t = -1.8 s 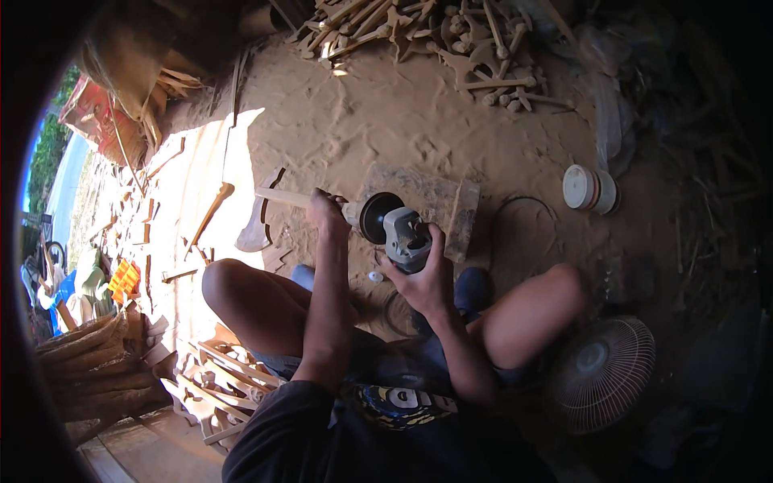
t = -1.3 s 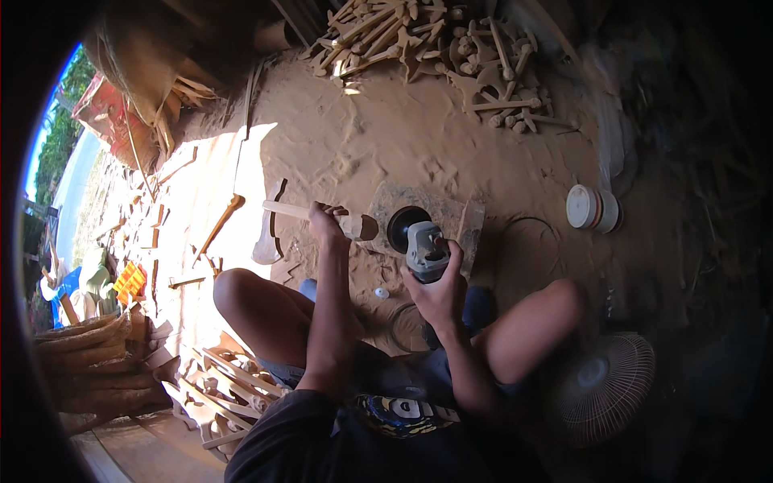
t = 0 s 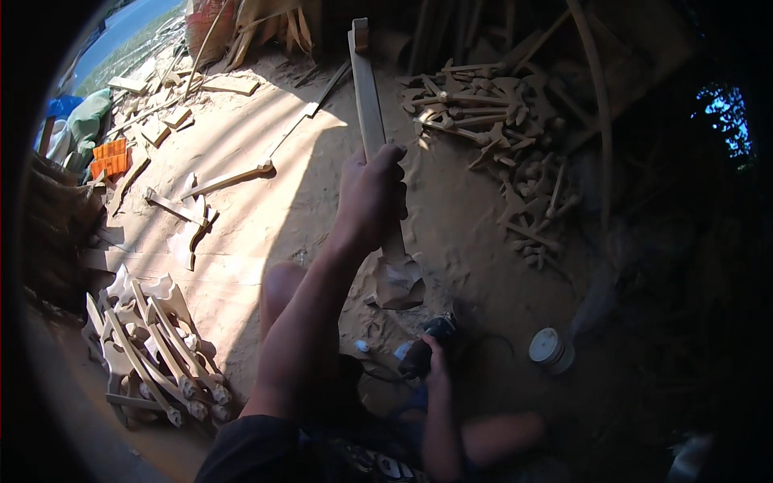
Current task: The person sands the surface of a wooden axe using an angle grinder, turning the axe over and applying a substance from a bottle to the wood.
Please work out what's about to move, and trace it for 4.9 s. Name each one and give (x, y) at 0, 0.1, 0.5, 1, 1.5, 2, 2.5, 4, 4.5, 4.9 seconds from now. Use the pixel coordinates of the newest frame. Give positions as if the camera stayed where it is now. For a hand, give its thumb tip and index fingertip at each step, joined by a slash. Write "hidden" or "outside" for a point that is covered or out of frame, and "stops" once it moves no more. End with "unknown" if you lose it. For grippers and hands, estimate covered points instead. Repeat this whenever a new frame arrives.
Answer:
wooden axe: (374, 142) (370, 143) (320, 174) (311, 154) (279, 143) (258, 125) (277, 133) (385, 175) (370, 174) (368, 167)
angle grinder: (431, 342) (433, 348) (448, 322) stops
left hand: (399, 148)/(394, 162) (396, 142)/(391, 156) (337, 135)/(333, 136) (337, 136)/(330, 155) (301, 129)/(296, 150) (276, 118)/(275, 131) (296, 122)/(293, 141) (416, 191)/(405, 195) (398, 178)/(393, 190) (400, 174)/(395, 190)
right hand: (425, 336)/(418, 339) (425, 345)/(427, 345) (430, 334)/(444, 330) (345, 306)/(346, 302) (393, 259)/(395, 258) (414, 243)/(416, 240) (395, 230)/(397, 229) (429, 286)/(438, 269) (412, 302)/(428, 278) (414, 265)/(428, 243)

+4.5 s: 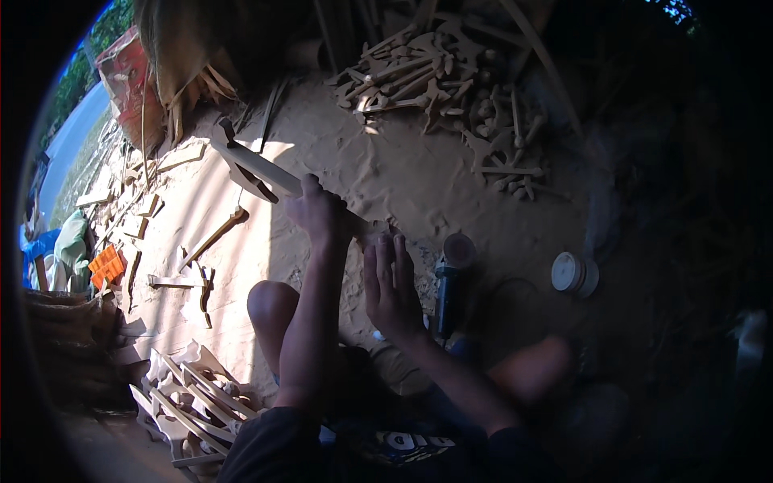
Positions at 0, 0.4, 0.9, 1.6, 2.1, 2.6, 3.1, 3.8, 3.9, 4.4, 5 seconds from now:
wooden axe: (287, 182) (277, 178) (244, 191) (278, 182) (347, 175) (367, 173) (374, 171) (369, 171) (369, 172) (362, 172) (370, 175)
small white glue bottle: (378, 334) (378, 334) (378, 334) (393, 298) (435, 257) (448, 258) (453, 256) (460, 270) (461, 274) (467, 282) (464, 274)
left hand: (313, 174)/(313, 186) (307, 170)/(307, 185) (266, 179)/(269, 191) (301, 173)/(296, 189) (371, 173)/(363, 189) (392, 174)/(385, 187) (397, 171)/(391, 184) (392, 170)/(384, 181) (391, 172)/(391, 176) (386, 172)/(380, 182) (389, 173)/(386, 186)
right hand: (376, 275)/(372, 248) (364, 241)/(368, 216) (383, 347)/(387, 328) (381, 302)/(387, 292) (440, 265)/(430, 244) (468, 264)/(443, 249) (464, 270)/(449, 245) (476, 283)/(454, 259) (475, 284)/(455, 262) (481, 291)/(462, 269) (484, 283)/(461, 260)

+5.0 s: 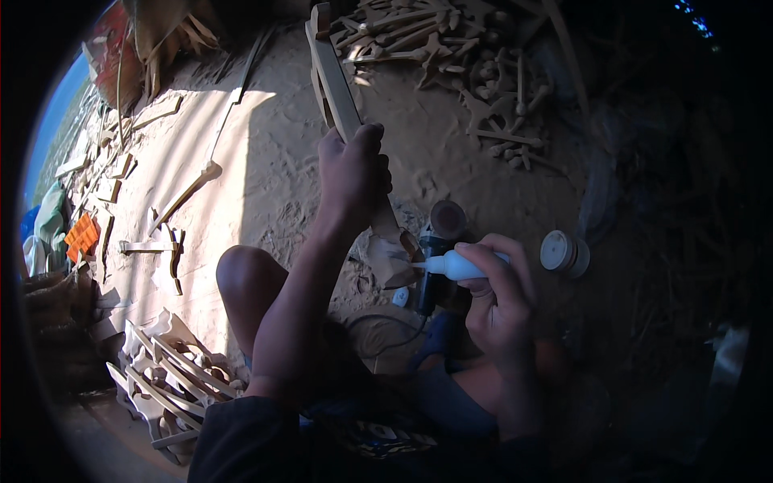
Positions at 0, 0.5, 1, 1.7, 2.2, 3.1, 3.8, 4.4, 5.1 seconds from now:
wooden axe: (350, 127) (354, 130) (346, 128) (330, 133) (295, 128) (235, 103) (301, 128) (353, 164) (383, 184)
angle grinder: (435, 251) (435, 251) (435, 251) (435, 251) (435, 251) (435, 251) (439, 253) (465, 293) (512, 314)
small white glue bottle: (461, 264) (438, 249) (442, 257) (451, 273) (456, 253) (382, 286) (370, 283) stops
left hand: (375, 125)/(369, 141) (385, 123)/(372, 137) (375, 124)/(368, 138) (355, 121)/(354, 133) (320, 118)/(320, 131) (285, 97)/(270, 112) (323, 115)/(304, 113) (383, 164)/(378, 164) (409, 181)/(402, 190)
right hand: (482, 274)/(460, 247) (463, 263)/(434, 234) (463, 266)/(436, 240) (468, 280)/(448, 257) (446, 262)/(458, 240) (377, 287)/(386, 279) (415, 296)/(448, 282) (441, 282)/(446, 275) (482, 297)/(494, 296)

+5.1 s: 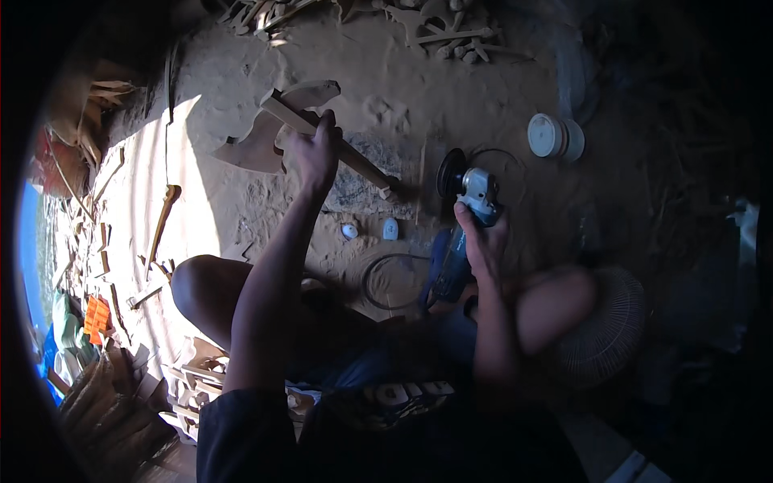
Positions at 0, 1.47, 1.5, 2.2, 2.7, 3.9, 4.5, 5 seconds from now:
wooden axe: (304, 127) (316, 122) (318, 122) (318, 119) (322, 115) (318, 152) stops
angle grinder: (471, 217) (437, 210) (439, 210) (442, 207) (446, 206) (440, 201) (444, 201) (448, 203)
left hand: (330, 111)/(328, 124) (342, 108)/(338, 120) (341, 108)/(337, 120) (341, 103)/(329, 109) (344, 103)/(325, 105) (302, 121)/(292, 131) (300, 122)/(292, 135) (304, 121)/(299, 128)
right hand: (460, 205)/(477, 200) (409, 218)/(445, 202) (408, 219)/(444, 204) (414, 216)/(448, 204) (418, 222)/(453, 209) (407, 221)/(443, 207) (410, 221)/(450, 203) (413, 221)/(452, 206)

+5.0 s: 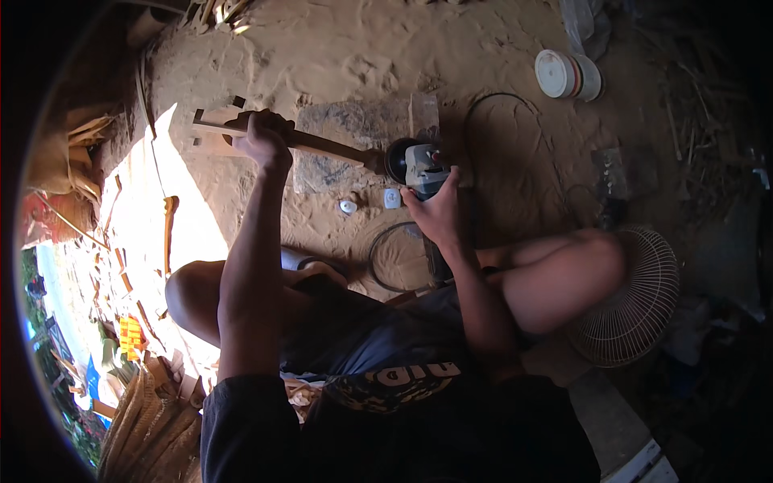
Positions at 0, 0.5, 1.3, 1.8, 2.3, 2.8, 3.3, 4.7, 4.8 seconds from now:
wooden axe: (290, 138) (291, 131) (294, 125) (298, 124) (276, 167) (275, 158) (274, 163) (267, 199) (263, 190)
angle grinder: (425, 179) (423, 176) (418, 181) (419, 179) (425, 178) (406, 179) (411, 174) (372, 174) (376, 168)
left hand: (262, 110)/(260, 118) (276, 102)/(271, 108) (296, 105)/(284, 108) (309, 103)/(297, 107) (245, 150)/(252, 157) (247, 137)/(257, 145) (249, 142)/(255, 149) (241, 193)/(248, 196) (252, 179)/(260, 182)
right hand: (407, 191)/(451, 167) (405, 192)/(449, 167) (402, 194)/(444, 168) (406, 197)/(448, 168) (407, 193)/(453, 165) (390, 194)/(429, 161) (394, 192)/(436, 157) (355, 199)/(397, 153) (354, 189)/(401, 148)

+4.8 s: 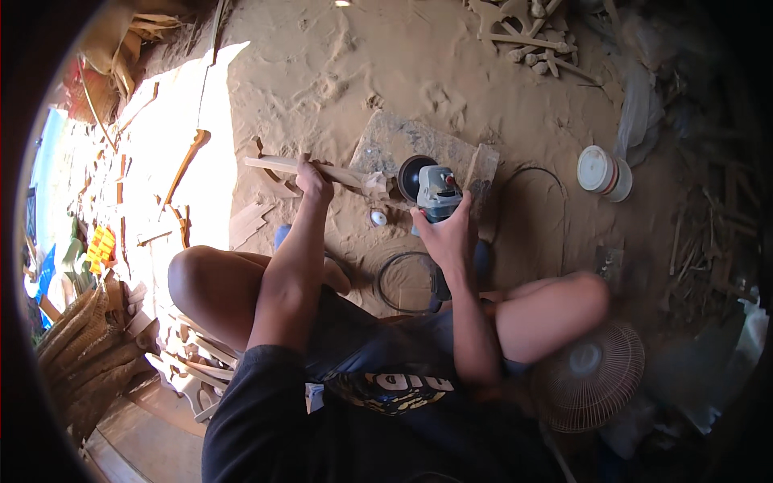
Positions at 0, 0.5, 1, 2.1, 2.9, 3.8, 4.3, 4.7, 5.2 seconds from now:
wooden axe: (312, 169) (330, 140) (310, 133) (307, 130) (291, 125) (326, 85) (415, 153) (441, 155) (399, 183)
angle grinder: (438, 200) (461, 211) (441, 228) (453, 229) (448, 223) (540, 273) (567, 296) stops
left hand: (306, 153)/(312, 159) (339, 120)/(338, 134) (334, 130)/(330, 133) (324, 122)/(319, 134) (313, 116)/(310, 127) (324, 96)/(347, 128) (404, 163)/(399, 191) (445, 186)/(430, 210) (422, 202)/(405, 214)
right hand: (414, 211)/(465, 192) (433, 216)/(475, 200) (413, 245)/(467, 208) (425, 244)/(482, 213) (419, 242)/(477, 212) (556, 274)/(558, 230) (595, 311)/(592, 257) stops

